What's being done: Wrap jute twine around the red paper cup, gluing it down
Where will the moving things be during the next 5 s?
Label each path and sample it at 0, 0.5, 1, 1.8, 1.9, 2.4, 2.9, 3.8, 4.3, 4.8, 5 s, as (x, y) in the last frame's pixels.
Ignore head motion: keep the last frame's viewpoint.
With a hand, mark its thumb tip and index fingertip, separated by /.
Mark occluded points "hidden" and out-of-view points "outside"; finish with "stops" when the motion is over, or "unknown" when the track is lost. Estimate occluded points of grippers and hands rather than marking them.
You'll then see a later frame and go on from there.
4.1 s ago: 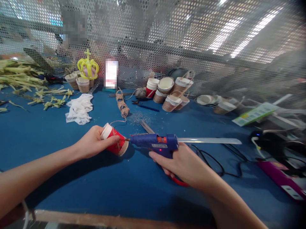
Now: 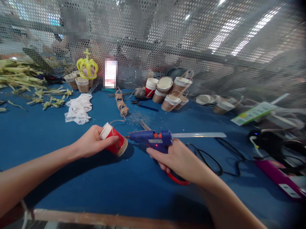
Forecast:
red paper cup: (114, 141) (114, 140) (114, 140) (114, 140) (114, 140) (114, 140) (114, 140) (115, 140) (115, 138) (116, 143) (120, 153)
blue hot glue gun: (153, 139) (153, 139) (155, 140) (155, 141) (153, 140) (156, 146) (155, 151) (162, 136) (171, 117) (170, 124) (170, 127)
left hand: (118, 139)/(118, 145) (119, 140)/(117, 147) (118, 140)/(118, 146) (118, 141)/(117, 147) (118, 140)/(117, 147) (119, 140)/(121, 145) (120, 138)/(122, 144) (119, 138)/(119, 144) (118, 137)/(112, 145) (120, 143)/(111, 152) (121, 159)/(105, 166)
right hand: (147, 149)/(157, 160) (147, 149)/(159, 162) (147, 150)/(160, 163) (147, 150)/(157, 160) (147, 150)/(157, 159) (149, 154)/(158, 162) (149, 159)/(154, 165) (153, 148)/(164, 159) (169, 120)/(170, 127) (151, 120)/(148, 130) (119, 130)/(117, 152)

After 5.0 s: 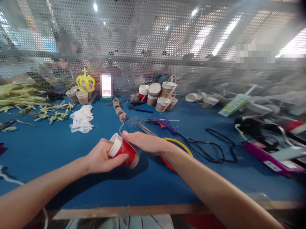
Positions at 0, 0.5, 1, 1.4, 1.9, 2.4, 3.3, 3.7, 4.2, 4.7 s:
red paper cup: (124, 151) (124, 150) (122, 149) (122, 150) (121, 149) (121, 147) (123, 148) (123, 148) (122, 147) (118, 140)
jute twine strand: (121, 128) (134, 133) (138, 133) (137, 133) (138, 134) (138, 134) (136, 134) (135, 134) (134, 131) (128, 129)
left hand: (126, 156)/(113, 163) (127, 148)/(120, 156) (125, 141)/(123, 148) (125, 141)/(121, 148) (125, 141)/(121, 148) (125, 141)/(121, 149) (126, 147)/(121, 155) (124, 147)/(118, 156) (123, 147)/(112, 158) (120, 133)/(121, 140)
right hand: (122, 132)/(122, 151) (134, 122)/(130, 129) (140, 117)/(136, 123) (138, 118)/(135, 124) (139, 117)/(136, 123) (139, 117)/(136, 123) (135, 120)/(133, 127) (132, 124)/(130, 130) (130, 127)/(128, 134) (128, 129)/(133, 140)

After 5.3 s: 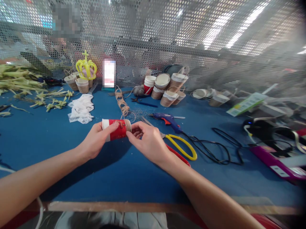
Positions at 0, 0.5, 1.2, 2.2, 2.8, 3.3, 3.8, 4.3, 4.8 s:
red paper cup: (117, 129) (118, 130) (118, 130) (118, 129) (118, 129) (118, 128) (120, 128) (125, 141) (124, 143)
left hand: (121, 122)/(124, 123) (122, 124)/(126, 124) (122, 124)/(126, 124) (123, 126)/(126, 124) (123, 127)/(125, 127) (118, 122)/(122, 129) (123, 124)/(124, 127) (130, 140)/(128, 148) (127, 129)/(127, 141)
right hand: (129, 132)/(129, 133) (130, 133)/(131, 135) (129, 131)/(131, 134) (129, 134)/(132, 135) (130, 133)/(132, 135) (130, 131)/(135, 134) (136, 138)/(138, 141) (137, 135)/(125, 131) (137, 134)/(123, 135)

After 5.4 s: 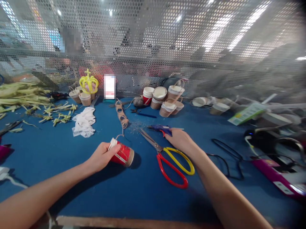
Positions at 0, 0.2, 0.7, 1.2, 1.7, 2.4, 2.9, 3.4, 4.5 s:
red paper cup: (121, 153) (121, 152) (119, 147) (119, 140) (116, 142) stops
blue hot glue gun: (164, 130) (165, 130) (173, 117) (155, 121) (150, 141) (146, 149) stops
left hand: (122, 145)/(119, 158) (121, 145)/(118, 158) (119, 138)/(118, 149) (118, 133)/(118, 143) (115, 136)/(118, 145) (116, 135)/(120, 143) (116, 135)/(120, 143) (116, 135)/(119, 144) (116, 136)/(119, 146)
right hand: (166, 133)/(168, 133) (168, 136)/(168, 136) (169, 128)/(169, 127) (150, 135)/(146, 134) (144, 148)/(147, 151) (144, 153)/(145, 154) (144, 154)/(147, 156) stops

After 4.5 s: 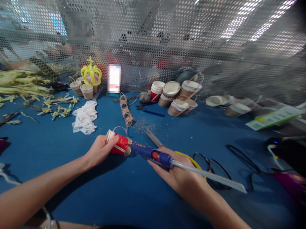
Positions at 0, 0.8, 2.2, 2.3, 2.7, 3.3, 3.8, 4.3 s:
right hand: (152, 159)/(155, 163) (152, 156)/(153, 156) (152, 156)/(153, 158) (152, 156)/(152, 157) (152, 159)/(152, 158) (153, 160)/(153, 161) (154, 160)/(152, 164) (153, 162)/(152, 163)

